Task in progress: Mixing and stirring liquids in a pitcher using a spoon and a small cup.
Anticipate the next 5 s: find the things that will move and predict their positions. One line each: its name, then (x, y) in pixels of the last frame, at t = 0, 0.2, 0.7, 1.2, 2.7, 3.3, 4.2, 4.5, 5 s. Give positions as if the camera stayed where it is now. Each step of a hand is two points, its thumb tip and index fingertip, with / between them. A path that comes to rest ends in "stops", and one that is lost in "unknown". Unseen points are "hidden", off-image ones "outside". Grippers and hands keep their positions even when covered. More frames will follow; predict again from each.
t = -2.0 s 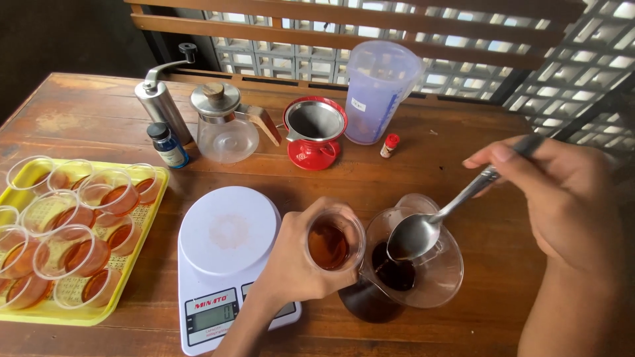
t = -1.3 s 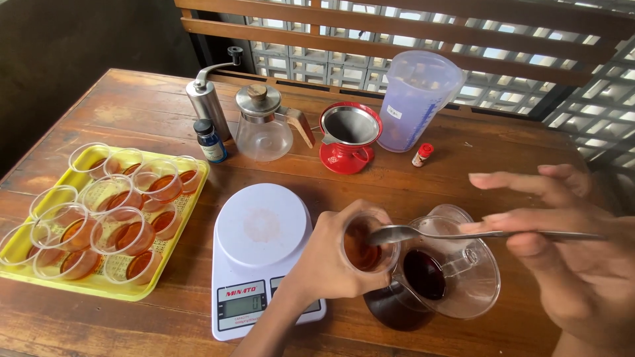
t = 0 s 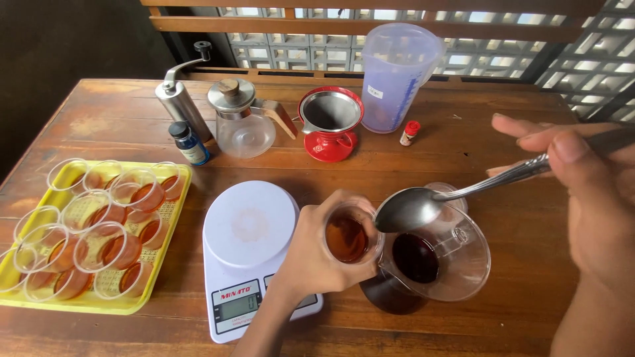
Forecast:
metal spoon: (491, 182) (463, 197) (461, 228) (472, 201) (463, 206) (468, 188) (482, 186) (489, 177) (502, 199)
left hand: (377, 253)/(373, 217) (376, 252)/(370, 221) (375, 254)/(370, 224) (373, 255)/(369, 219) (375, 255)/(367, 226) (374, 251)/(366, 221) (375, 256)/(365, 228) (372, 249)/(367, 220) (373, 253)/(369, 220)
right hand: (559, 140)/(527, 148) (510, 175)/(482, 174) (476, 195)/(461, 199) (499, 161)/(480, 165) (479, 167)/(459, 178) (518, 161)/(486, 161) (505, 142)/(485, 151) (545, 147)/(519, 152) (566, 153)/(532, 163)

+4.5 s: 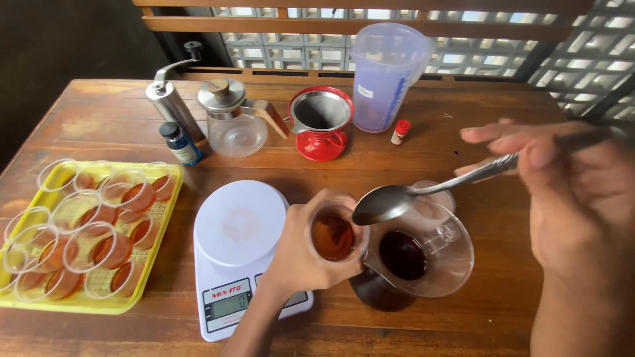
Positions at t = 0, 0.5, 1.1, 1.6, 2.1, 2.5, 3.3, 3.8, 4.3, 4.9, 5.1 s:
metal spoon: (474, 176) (489, 197) (455, 191) (450, 202) (414, 238) (468, 187) (448, 210) (436, 209) (445, 203) (404, 244) (420, 216)
left hand: (362, 248)/(357, 218) (363, 252)/(359, 219) (358, 254)/(355, 219) (361, 255)/(355, 220) (357, 254)/(355, 219) (359, 256)/(354, 219) (360, 254)/(356, 219) (365, 254)/(355, 232) (362, 258)/(355, 222) (359, 256)/(355, 223) (360, 258)/(352, 230)
right hand: (528, 146)/(503, 151) (549, 151)/(518, 161) (480, 151)/(460, 157) (504, 182)/(475, 182) (414, 225)/(399, 218) (504, 143)/(482, 145) (469, 182)/(449, 179) (449, 179)/(433, 180) (498, 184)/(472, 175) (404, 238)/(388, 235) (431, 194)/(427, 209)

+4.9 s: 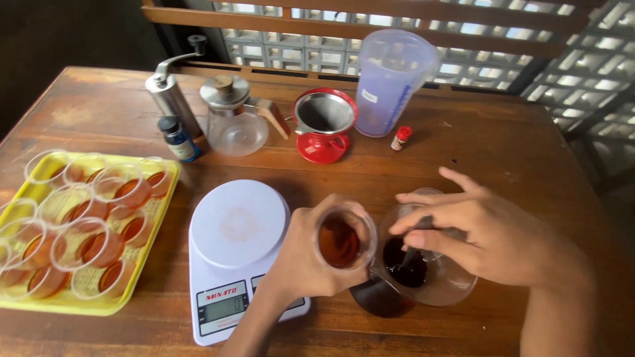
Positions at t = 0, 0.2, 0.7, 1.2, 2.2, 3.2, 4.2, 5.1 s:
metal spoon: (413, 247) (432, 220) (476, 188) (451, 221) (458, 188) (482, 185) (432, 228) (487, 215)
right hand: (413, 241)/(396, 237) (444, 199)/(437, 214) (550, 171)/(516, 163) (478, 199)/(460, 207) (525, 154)/(493, 165) (535, 144)/(502, 155) (438, 202)/(424, 210) (523, 181)/(496, 189)

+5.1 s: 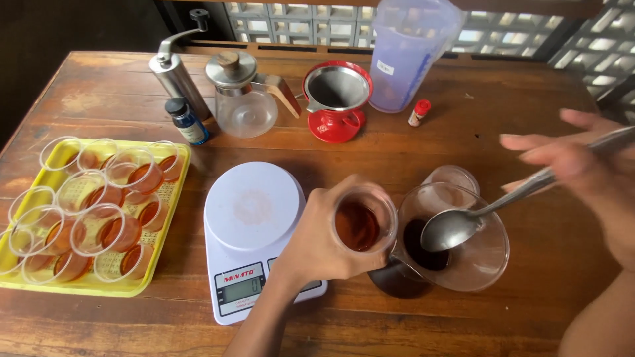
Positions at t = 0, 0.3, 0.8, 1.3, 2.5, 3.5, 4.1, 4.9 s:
metal spoon: (516, 194) (441, 226) (493, 186) (493, 185) (501, 167) (524, 181) (447, 210) (491, 158)
small clear plastic cup: (362, 221) (362, 228) (365, 236) (363, 225) (319, 186) (367, 209) (364, 212) (362, 214)
left hand: (386, 246)/(385, 210) (385, 244)/(385, 210) (383, 243)/(383, 212) (387, 254)/(387, 216) (350, 217)/(331, 171) (375, 252)/(377, 178) (372, 256)/(375, 178) (369, 257)/(376, 179)
right hand: (561, 157)/(527, 166) (442, 211)/(425, 205) (532, 133)/(504, 144) (565, 161)/(528, 155) (531, 107)/(513, 129) (601, 123)/(561, 130) (453, 178)/(445, 196) (564, 121)/(529, 126)

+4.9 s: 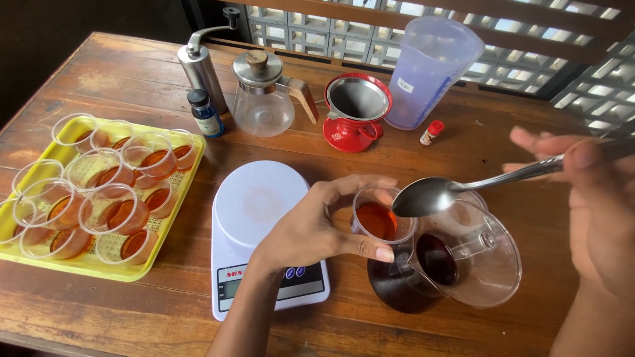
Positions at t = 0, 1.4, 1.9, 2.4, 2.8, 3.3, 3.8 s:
metal spoon: (506, 178) (530, 185) (453, 235) (546, 173) (520, 179) (457, 249) (459, 243)
small clear plastic cup: (382, 216) (380, 214) (381, 213) (381, 212) (381, 212) (352, 182) (310, 161)
left hand: (388, 257)/(397, 185) (386, 256)/(397, 184) (385, 252)/(395, 182) (383, 249)/(399, 183) (386, 250)/(398, 183) (356, 215)/(350, 157) (317, 194)/(307, 129)
right hand: (580, 149)/(545, 150) (615, 147)/(568, 152) (462, 217)/(440, 213) (627, 129)/(575, 135) (609, 144)/(568, 151) (464, 241)/(444, 234) (455, 242)/(460, 231)

